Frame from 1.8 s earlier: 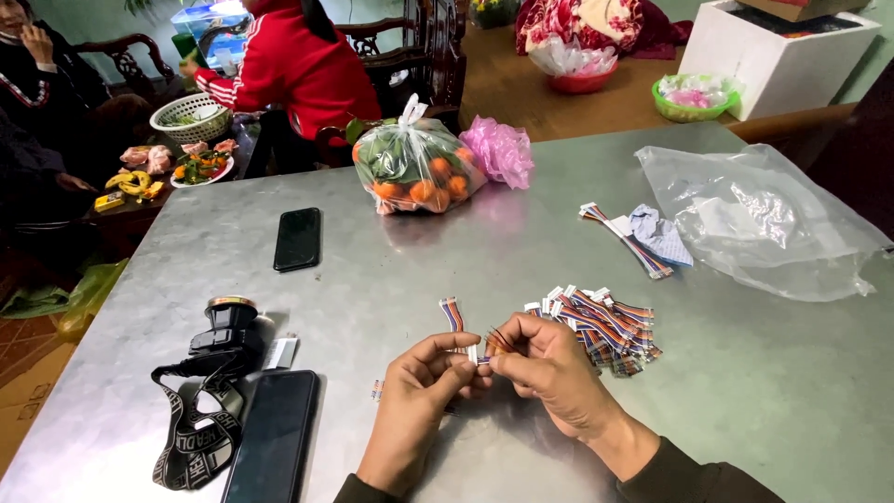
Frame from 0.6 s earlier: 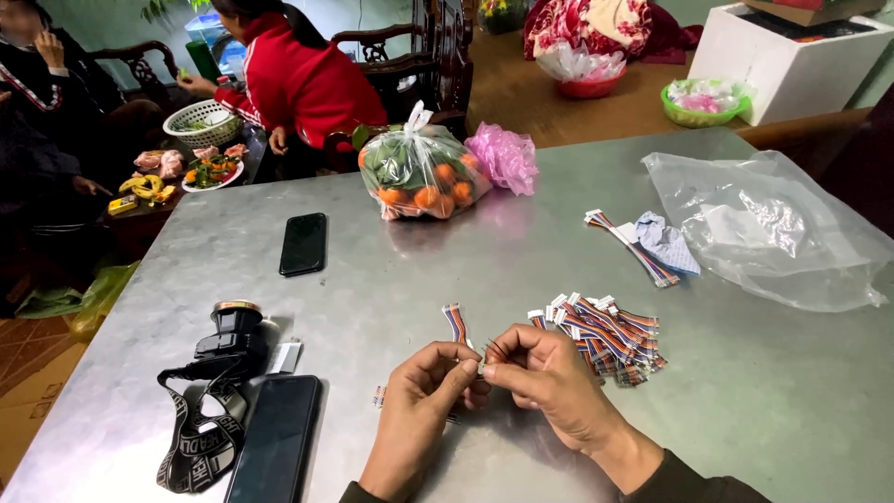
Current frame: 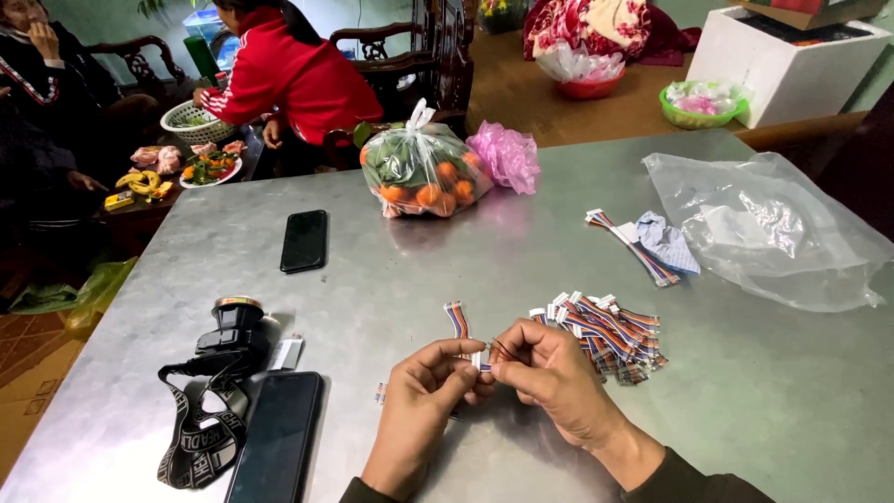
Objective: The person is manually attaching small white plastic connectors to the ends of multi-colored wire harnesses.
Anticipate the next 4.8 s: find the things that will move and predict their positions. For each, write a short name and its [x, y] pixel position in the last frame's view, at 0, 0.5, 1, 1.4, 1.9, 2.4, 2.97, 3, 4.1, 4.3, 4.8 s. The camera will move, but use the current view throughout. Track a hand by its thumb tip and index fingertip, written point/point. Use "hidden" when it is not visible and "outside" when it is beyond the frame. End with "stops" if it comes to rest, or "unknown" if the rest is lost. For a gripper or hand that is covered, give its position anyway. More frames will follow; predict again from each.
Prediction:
multi-colored wire harness: [499, 355] [495, 356] [494, 353] [500, 355] [497, 357] [504, 373] [491, 360] stops
left hand: [475, 367]/[482, 347] [473, 368]/[482, 349] [477, 358]/[482, 366] [474, 366]/[482, 348] [473, 367]/[483, 349] [471, 365]/[483, 353] [478, 358]/[484, 362] [478, 358]/[484, 363] [469, 368]/[481, 351] [472, 366]/[482, 352] [477, 357]/[481, 366]

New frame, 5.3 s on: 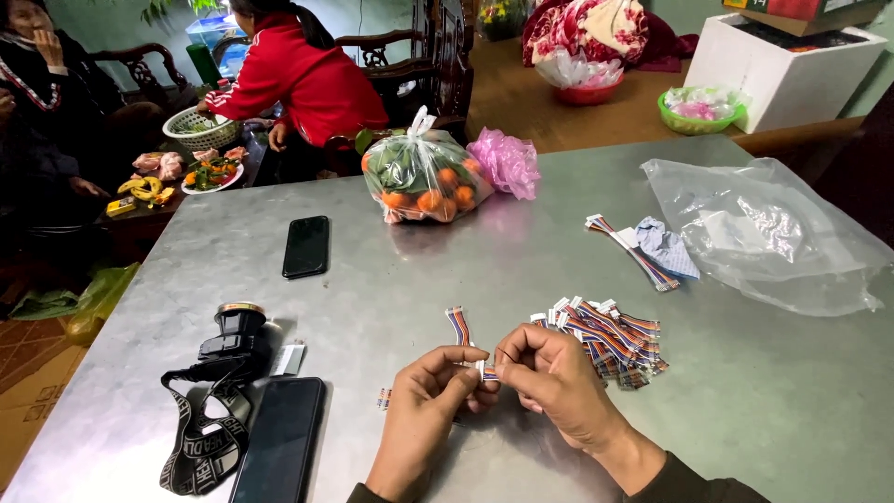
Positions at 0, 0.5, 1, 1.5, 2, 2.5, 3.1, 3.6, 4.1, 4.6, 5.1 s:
multi-colored wire harness: [494, 372] [493, 372] [492, 372] [489, 363] [494, 374] [492, 376] [506, 360] [550, 341] [550, 341] hidden hidden
multi-colored wire harness: [458, 326] [458, 326] [458, 326] [458, 326] [458, 326] [458, 326] [458, 326] [458, 326] [469, 343] [475, 353] [474, 356]
small white plastic connector: [481, 369] [479, 368] [478, 368] [476, 365] [480, 367] [479, 370] [484, 356] [537, 318] [537, 318] hidden hidden
small bunch of wire harnesses: hidden hidden hidden hidden hidden hidden [455, 397] [441, 397] [453, 381] [446, 379] [446, 379]
left hand: [476, 370]/[486, 359] [474, 369]/[484, 356] [475, 371]/[485, 356] [483, 369]/[484, 367] [479, 369]/[485, 364] [475, 370]/[487, 359] [457, 357]/[459, 341] [404, 371]/[422, 378] [431, 384]/[440, 386] [462, 378]/[457, 380] [451, 382]/[450, 355]
right hand: [497, 368]/[505, 371] [493, 369]/[506, 375] [493, 369]/[506, 376] [485, 372]/[492, 375] [498, 366]/[505, 376] [496, 373]/[505, 380] [491, 357]/[508, 360] [490, 395]/[454, 361] [495, 386]/[466, 370] [484, 383]/[490, 370] [508, 366]/[513, 372]

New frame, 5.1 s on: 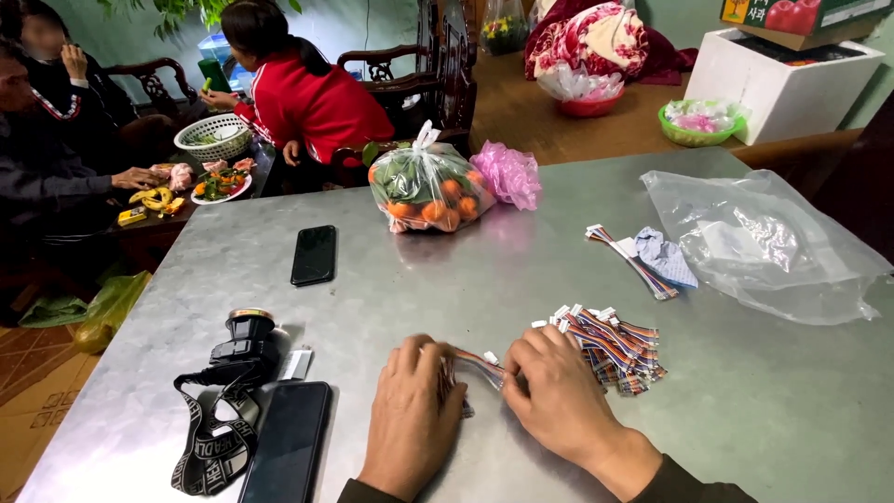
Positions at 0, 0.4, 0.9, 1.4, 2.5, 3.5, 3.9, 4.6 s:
multi-colored wire harness: [476, 362] [479, 369] [489, 368] [500, 354] [521, 349] [526, 344] [520, 352] [510, 363]
small bunch of wire harnesses: [450, 384] [428, 357] stops
left hand: [455, 388]/[454, 361] [454, 371]/[459, 356] [458, 368]/[461, 360] [496, 389]/[504, 390] [481, 380]/[491, 372] [478, 375]/[478, 374] [472, 363]/[477, 360] [476, 370]/[482, 348]
right hand: [511, 372]/[515, 379] [512, 366]/[517, 376] [517, 354]/[522, 368] [487, 377]/[491, 385] [516, 332]/[522, 343] [505, 362]/[515, 362] [500, 365]/[508, 368] [495, 375]/[501, 380]

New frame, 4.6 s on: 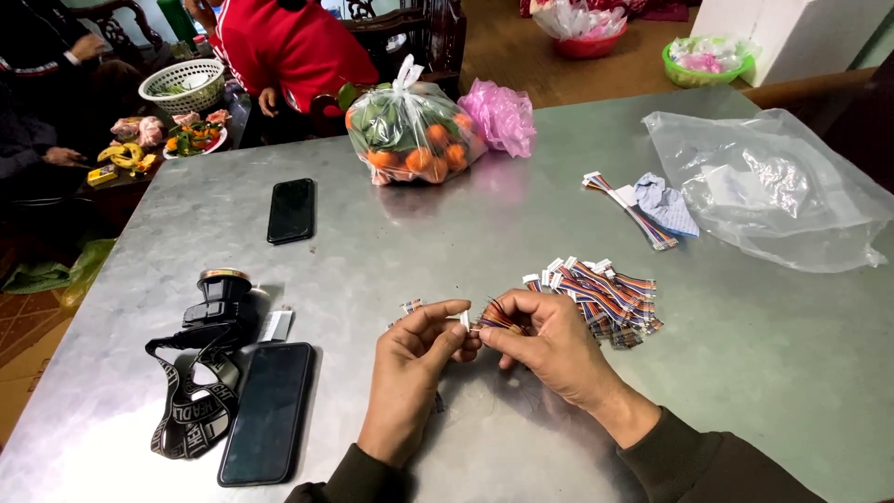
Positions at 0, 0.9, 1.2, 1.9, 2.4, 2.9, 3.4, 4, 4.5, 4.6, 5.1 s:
left hand: [462, 327]/[469, 304] [471, 325]/[473, 329] [471, 332]/[475, 311] [471, 334]/[476, 310] [471, 332]/[474, 317] [474, 328]/[478, 330] [471, 333]/[477, 311] [468, 334]/[474, 314] [475, 328]/[475, 325] stops

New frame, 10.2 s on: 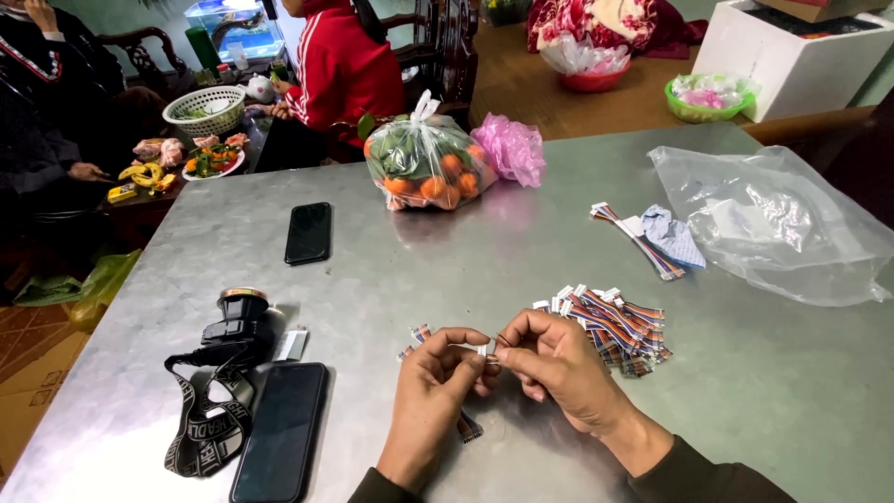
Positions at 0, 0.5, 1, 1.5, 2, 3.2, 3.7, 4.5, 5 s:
multi-colored wire harness: [499, 348] [499, 352] [504, 349] [503, 347] [500, 351] [501, 352] [501, 360] [500, 358] [531, 345]
small white plastic connector: [483, 351] [491, 356] [486, 352] [486, 353] [486, 354] [487, 355] [491, 355] [488, 356] [508, 334]
left hand: [479, 358]/[487, 343] [486, 349]/[492, 357] [483, 354]/[491, 339] [482, 357]/[490, 340] [483, 358]/[493, 347] [485, 355]/[495, 346] [489, 354]/[494, 355] [479, 353]/[493, 347] [381, 348]/[405, 322]
right hand: [498, 353]/[504, 354] [495, 355]/[503, 358] [502, 356]/[512, 357] [498, 350]/[506, 355] [494, 358]/[503, 355] [494, 355]/[504, 359] [498, 350]/[506, 355] [496, 356]/[506, 360] [516, 344]/[521, 341]

